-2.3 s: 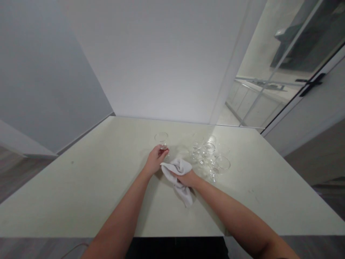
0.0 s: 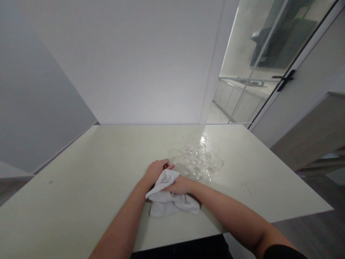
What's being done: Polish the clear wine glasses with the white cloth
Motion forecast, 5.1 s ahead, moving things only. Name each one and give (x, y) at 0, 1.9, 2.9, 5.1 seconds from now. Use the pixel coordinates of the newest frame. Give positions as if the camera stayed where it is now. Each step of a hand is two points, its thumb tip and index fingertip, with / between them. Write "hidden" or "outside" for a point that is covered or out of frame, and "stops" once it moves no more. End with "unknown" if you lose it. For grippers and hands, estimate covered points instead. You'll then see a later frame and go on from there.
white cloth: (170, 196) hidden (174, 205) hidden
bunch of clear wine glasses: (205, 165) (205, 165) (201, 167) (124, 151)
left hand: (174, 167)/(168, 170) (205, 159)/(212, 151) (197, 161)/(202, 166) (208, 156)/(208, 151)

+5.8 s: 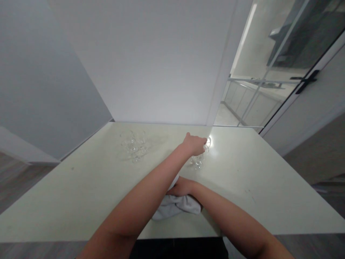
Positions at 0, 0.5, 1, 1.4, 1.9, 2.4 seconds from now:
white cloth: (177, 205) (171, 200) (171, 199) (170, 198) (170, 198) (174, 188)
bunch of clear wine glasses: (197, 158) (171, 153) (152, 152) (150, 152) (146, 153) (141, 148)
left hand: (203, 149)/(204, 145) (170, 144)/(171, 144) (149, 144)/(150, 144) (146, 145)/(148, 143) (138, 145)/(145, 142) (176, 147)/(175, 142)
right hand: (160, 197)/(155, 192) (160, 196)/(157, 198) (160, 198)/(157, 197) (160, 197)/(156, 195) (160, 197)/(157, 195) (170, 169)/(166, 168)

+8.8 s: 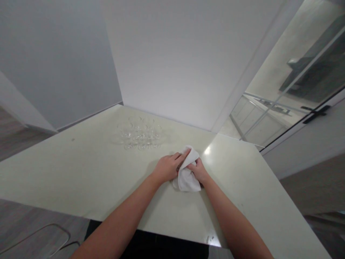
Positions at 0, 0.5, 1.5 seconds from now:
left hand: (181, 168)/(189, 153) (172, 149)/(172, 157) (173, 149)/(174, 157)

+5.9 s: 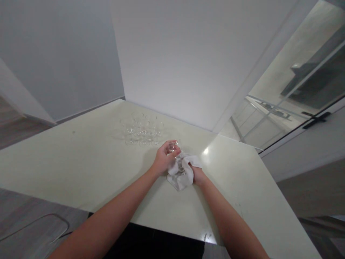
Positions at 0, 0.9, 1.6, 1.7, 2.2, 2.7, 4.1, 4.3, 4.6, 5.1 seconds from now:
white cloth: (182, 173) hidden hidden (181, 175) (180, 173) (181, 172) (190, 166) (187, 169) (189, 171) (187, 170)
clear wine glass: (176, 153) (199, 142) (207, 149) stops
clear wine glass: (156, 132) (156, 132) (156, 132) (156, 132) hidden hidden (184, 159) (184, 157) (183, 161) (183, 156)
left hand: (180, 150)/(177, 143) (207, 144)/(202, 130) (212, 150)/(207, 130) (198, 143)/(195, 126) (163, 138)/(160, 127) (163, 137)/(163, 132) (184, 165)/(187, 159) (177, 153)/(180, 155) (182, 160)/(182, 156) (176, 149)/(177, 150)

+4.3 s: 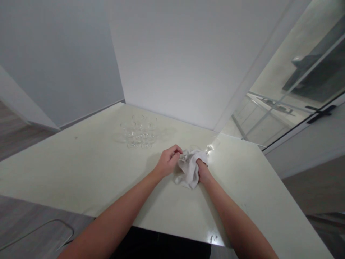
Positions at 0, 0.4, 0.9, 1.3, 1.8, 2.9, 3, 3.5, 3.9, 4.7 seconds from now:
left hand: (179, 154)/(182, 156) (184, 161)/(184, 157) (178, 150)/(179, 151) (174, 147)/(172, 156) (178, 150)/(174, 157) (175, 147)/(173, 156) (175, 147)/(173, 155) (176, 147)/(173, 156) (178, 149)/(175, 156) (180, 150)/(176, 156)
right hand: (197, 155)/(192, 156) (197, 154)/(190, 156) (191, 158)/(191, 156) (186, 170)/(189, 158) (191, 159)/(192, 156) (198, 154)/(194, 155) stops

